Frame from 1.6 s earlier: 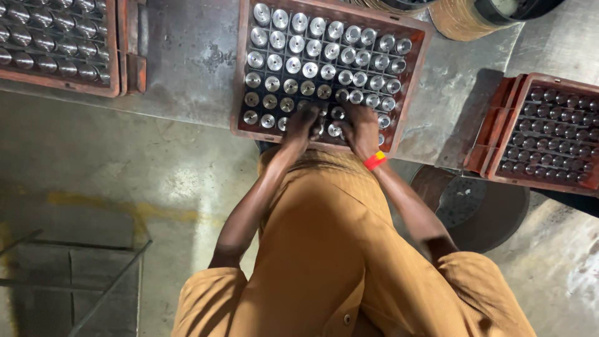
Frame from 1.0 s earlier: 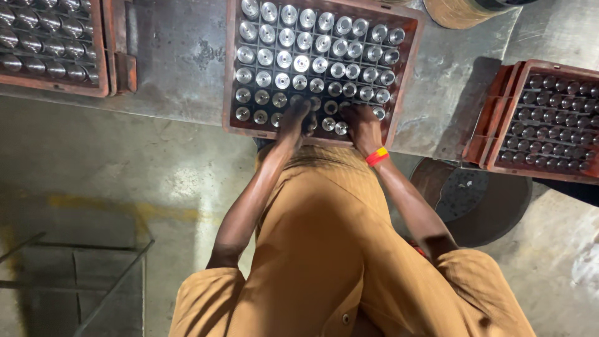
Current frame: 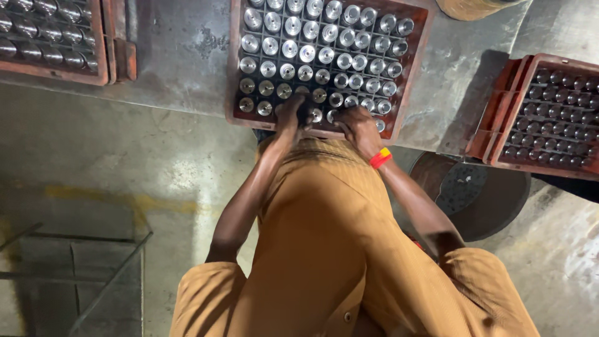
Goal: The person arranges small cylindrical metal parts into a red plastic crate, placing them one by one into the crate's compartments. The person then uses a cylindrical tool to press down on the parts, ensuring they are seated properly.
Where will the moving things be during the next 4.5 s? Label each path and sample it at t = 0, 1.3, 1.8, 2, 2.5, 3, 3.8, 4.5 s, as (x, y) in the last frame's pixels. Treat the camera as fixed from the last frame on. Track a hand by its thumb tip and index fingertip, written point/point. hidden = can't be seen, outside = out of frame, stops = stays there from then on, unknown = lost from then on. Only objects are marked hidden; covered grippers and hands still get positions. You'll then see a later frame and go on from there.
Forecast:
left hand: (301, 96)/(308, 100) (312, 102)/(316, 111) (284, 100)/(292, 102) (287, 101)/(290, 100) (304, 105)/(308, 97) (281, 98)/(288, 97) (278, 92)/(286, 96) (307, 96)/(310, 91)
right hand: (336, 124)/(333, 118) (341, 128)/(341, 112) (321, 119)/(321, 112) (319, 123)/(324, 120) (317, 109)/(313, 105) (310, 118)/(312, 113) (319, 110)/(312, 96) (326, 99)/(329, 92)

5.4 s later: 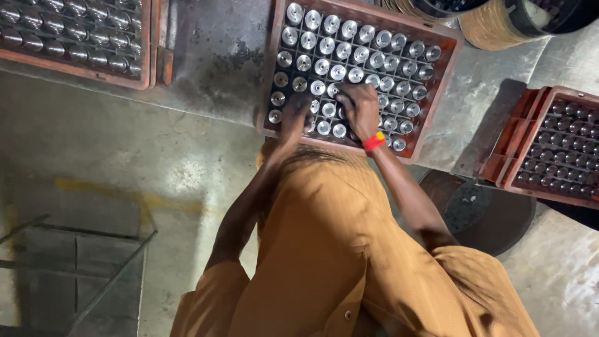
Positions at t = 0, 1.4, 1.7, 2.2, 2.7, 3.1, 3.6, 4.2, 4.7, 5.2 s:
handful of small black parts: hidden hidden hidden outside (374, 61) (327, 109) (313, 109) (319, 105) (309, 105) (310, 109)
left hand: (311, 99)/(312, 96) (271, 59)/(253, 54) (267, 55)/(249, 54) (271, 57)/(259, 52) (301, 70)/(306, 65) (326, 89)/(340, 89) (312, 92)/(316, 91) (324, 88)/(326, 87) (306, 85)/(315, 85) (310, 92)/(317, 93)
right hand: (337, 97)/(339, 88) outside outside outside (391, 27)/(382, 35) (329, 95)/(331, 90) (355, 106)/(351, 94) (343, 88)/(345, 81) (340, 83)/(339, 69) (358, 83)/(360, 76)

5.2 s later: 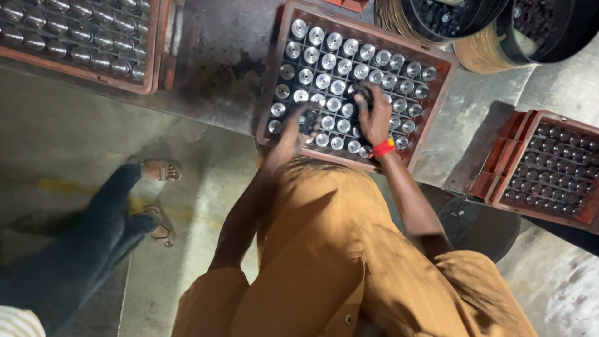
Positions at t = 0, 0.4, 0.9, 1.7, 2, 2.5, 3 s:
handful of small black parts: (308, 121) (308, 120) (313, 117) (314, 110) (314, 109) (315, 111) (324, 108)
left hand: (308, 104)/(315, 106) (305, 100)/(309, 103) (315, 98)/(322, 95) (317, 90)/(319, 80) (311, 90)/(321, 92) (312, 93)/(322, 92) (328, 98)/(328, 90)
right hand: (355, 98)/(357, 91) (351, 99)/(351, 90) (344, 89)/(346, 82) (341, 75)/(343, 69) (351, 82)/(353, 76) (362, 76)/(356, 69) (332, 103)/(331, 92)

